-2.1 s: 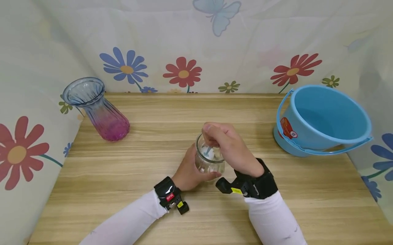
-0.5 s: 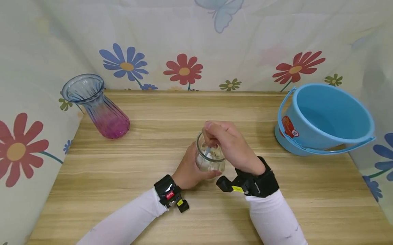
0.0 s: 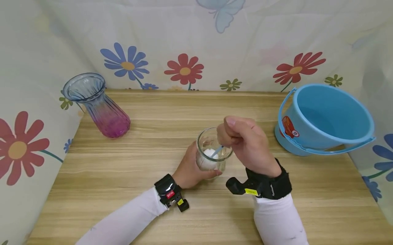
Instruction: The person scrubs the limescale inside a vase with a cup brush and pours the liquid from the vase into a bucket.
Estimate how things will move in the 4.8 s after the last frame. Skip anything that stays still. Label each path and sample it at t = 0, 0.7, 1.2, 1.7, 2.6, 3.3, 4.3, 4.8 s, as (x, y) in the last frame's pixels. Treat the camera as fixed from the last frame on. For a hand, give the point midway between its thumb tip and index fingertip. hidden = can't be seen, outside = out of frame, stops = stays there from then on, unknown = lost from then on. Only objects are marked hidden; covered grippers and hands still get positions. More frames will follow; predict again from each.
white sponge cup brush with blue handle: (220, 147) (212, 146) (212, 146) (215, 146) (250, 149) (286, 143) (273, 128) (268, 129)
right hand: (236, 129) (215, 137) (212, 138) (223, 136) (295, 146) (385, 167) (291, 128) (281, 131)

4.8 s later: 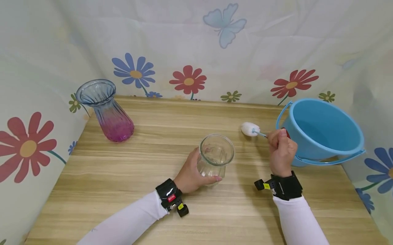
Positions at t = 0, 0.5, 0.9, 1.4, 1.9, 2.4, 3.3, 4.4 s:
clear glass vase: (214, 160) (213, 160) (214, 160) (214, 160) (214, 160) (214, 160) (216, 160) (263, 118)
white sponge cup brush with blue handle: (266, 137) (265, 143) (258, 148) stops
left hand: (219, 160) (219, 159) (219, 160) (219, 160) (219, 159) (217, 160) (218, 161) (240, 131)
right hand: (278, 139) (273, 147) (262, 160) (259, 162) (239, 157) (216, 159) (213, 160) (265, 114)

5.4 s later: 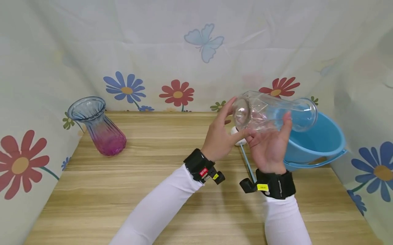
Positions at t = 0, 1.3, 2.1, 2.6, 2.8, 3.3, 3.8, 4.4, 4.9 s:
clear glass vase: (272, 114) (284, 111) (284, 112) (266, 114) (257, 115) (225, 124) (205, 134) (197, 139) (186, 131)
left hand: (246, 114) (276, 106) (275, 108) (246, 112) (231, 117) (209, 134) (202, 145) (201, 147) (185, 141)
right hand: (277, 106) (290, 112) (289, 113) (273, 112) (259, 113) (226, 123) (206, 132) (198, 140) (188, 132)

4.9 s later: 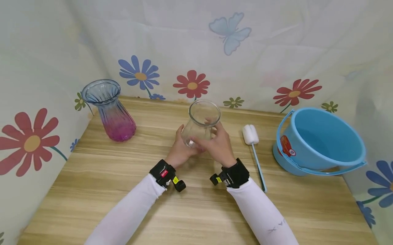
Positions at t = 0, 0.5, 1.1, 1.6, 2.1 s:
clear glass vase: (200, 125) (180, 116) (161, 110) (155, 109) hidden
left hand: (197, 135) (182, 124) (164, 122) (159, 121) unknown
right hand: (202, 127) (184, 116) (167, 111) (161, 109) unknown

